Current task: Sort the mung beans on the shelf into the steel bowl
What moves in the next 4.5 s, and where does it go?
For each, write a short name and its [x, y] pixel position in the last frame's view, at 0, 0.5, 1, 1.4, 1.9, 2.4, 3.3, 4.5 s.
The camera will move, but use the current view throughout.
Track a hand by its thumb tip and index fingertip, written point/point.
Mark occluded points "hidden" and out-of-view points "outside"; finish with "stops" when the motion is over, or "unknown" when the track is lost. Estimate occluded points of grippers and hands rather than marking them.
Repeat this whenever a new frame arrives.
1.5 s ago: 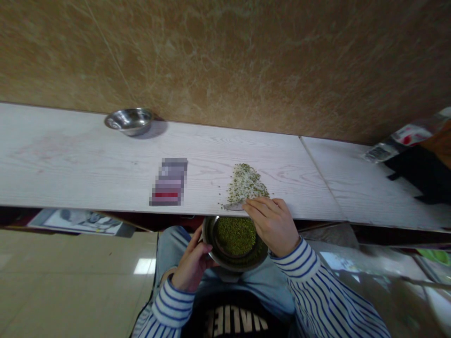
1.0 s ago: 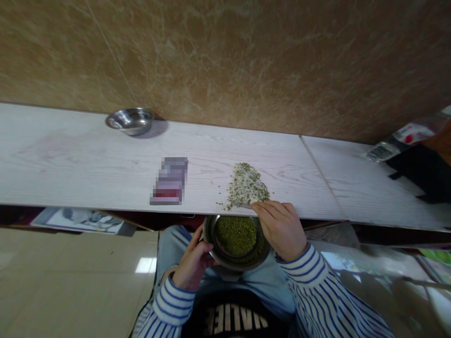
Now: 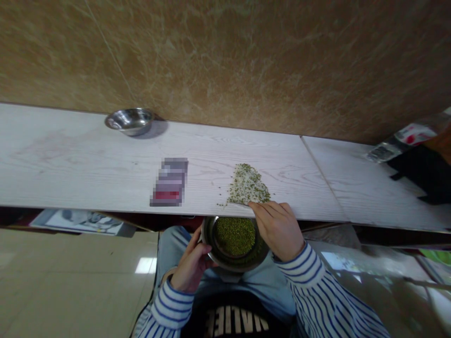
small metal knife: [242, 204] [246, 206] [254, 209] [258, 213] [256, 211] [255, 212] [248, 209] [244, 211]
right hand: [256, 214]/[248, 203] [261, 216]/[251, 203] [268, 219]/[258, 207] [273, 224]/[264, 213] [272, 223]/[263, 214] [270, 223]/[261, 214] [264, 220]/[253, 210] [261, 221]/[250, 211]

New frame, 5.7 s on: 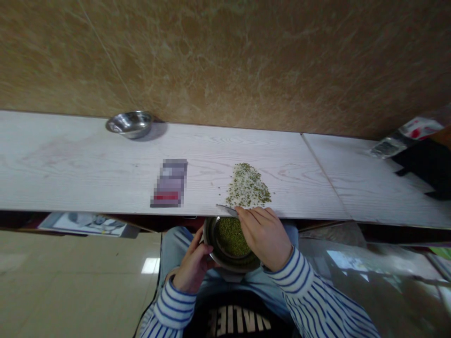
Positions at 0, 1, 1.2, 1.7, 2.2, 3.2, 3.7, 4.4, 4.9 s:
small metal knife: [228, 209] [225, 185] [219, 185] [224, 196] [245, 191] [242, 204] [241, 205] [241, 190] [245, 187]
right hand: [242, 221]/[234, 209] [237, 191]/[233, 186] [230, 187]/[227, 186] [239, 194]/[233, 193] [258, 196]/[250, 193] [257, 211]/[249, 204] [255, 211]/[251, 202] [252, 195]/[247, 188] [258, 193]/[252, 184]

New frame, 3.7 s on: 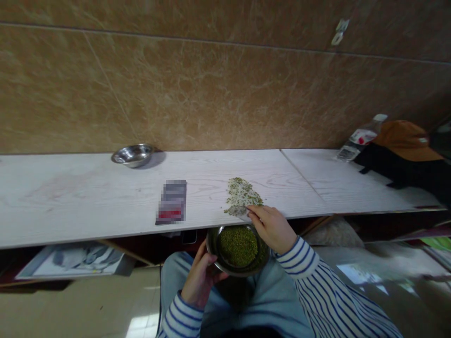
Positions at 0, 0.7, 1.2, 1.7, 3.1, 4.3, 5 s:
small metal knife: [238, 210] [237, 198] [240, 194] [232, 205] [240, 205] [242, 211] [241, 217]
right hand: [251, 214]/[246, 207] [246, 201]/[242, 196] [251, 197]/[245, 191] [242, 209]/[235, 203] [251, 210]/[243, 203] [253, 218]/[245, 210] [253, 222]/[244, 214]

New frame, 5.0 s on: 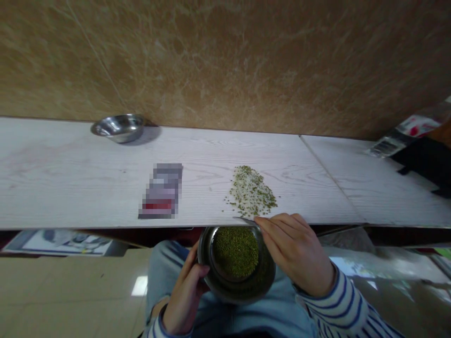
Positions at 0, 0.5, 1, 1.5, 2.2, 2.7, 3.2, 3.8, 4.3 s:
steel bowl with mung beans: [236, 261] [236, 259] [237, 260] [235, 261] [228, 260] [226, 260] [233, 257] [249, 263] [250, 260]
small metal knife: [247, 222] [252, 210] [252, 215] [250, 217] [246, 213] [230, 207] [231, 227] [284, 200] [255, 212]
left hand: [205, 262]/[203, 238] [207, 260]/[202, 235] [207, 262]/[202, 237] [204, 264]/[200, 238] [198, 264]/[195, 237] [194, 264]/[192, 236] [204, 260]/[202, 232] [218, 266]/[214, 238] [221, 260]/[217, 237]
right hand: [264, 232]/[252, 219] [270, 223]/[260, 209] [271, 229]/[260, 216] [268, 231]/[257, 217] [260, 225]/[252, 212] [246, 213]/[237, 205] [250, 232]/[237, 225] [299, 208]/[294, 200] [271, 209]/[262, 206]

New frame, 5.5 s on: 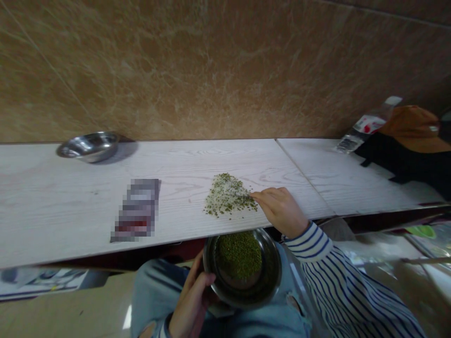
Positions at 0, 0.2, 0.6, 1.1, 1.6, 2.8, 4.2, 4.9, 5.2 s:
small metal knife: [245, 195] [254, 191] [254, 198] [259, 208] [273, 217] [268, 219] [261, 219] [254, 222] [255, 228]
left hand: [213, 272]/[207, 245] [215, 272]/[210, 246] [217, 271]/[211, 245] [219, 270]/[213, 244] [222, 272]/[216, 244] [221, 271]/[215, 244] [215, 272]/[210, 246] [216, 271]/[211, 244] [220, 270]/[215, 242]
right hand: [257, 201]/[250, 196] [267, 197]/[261, 191] [267, 207]/[261, 198] [270, 222]/[264, 210] [287, 232]/[279, 220] [285, 232]/[276, 221] [277, 230]/[267, 219] [272, 223]/[262, 218] [273, 232]/[263, 225]

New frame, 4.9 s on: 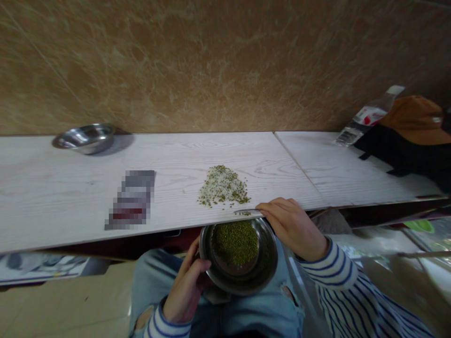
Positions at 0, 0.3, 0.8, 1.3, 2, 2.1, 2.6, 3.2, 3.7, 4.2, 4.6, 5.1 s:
steel bowl with mung beans: [238, 253] [242, 253] [235, 254] [236, 253] [232, 253] [232, 253] [231, 252] [231, 252] [230, 252] [227, 252] stops
small metal knife: [247, 212] [247, 218] [241, 210] [240, 209] [247, 203] [246, 202] [244, 206] [249, 206] [246, 205] [236, 204] [232, 204] [231, 204]
left hand: [209, 258]/[206, 234] [213, 257]/[209, 232] [207, 258]/[204, 234] [207, 257]/[204, 233] [202, 258]/[200, 234] [203, 257]/[200, 235] [202, 257]/[200, 234] [202, 256]/[201, 234] [200, 256]/[198, 234] [197, 257]/[196, 234] stops
right hand: [264, 213]/[255, 209] [264, 221]/[255, 214] [256, 215]/[249, 207] [256, 216]/[249, 208] [260, 209]/[254, 202] [259, 208]/[253, 201] [258, 212]/[252, 204] [263, 213]/[257, 205] [261, 211]/[254, 203] [250, 207]/[243, 200] [247, 205]/[239, 199] [247, 206]/[239, 200]

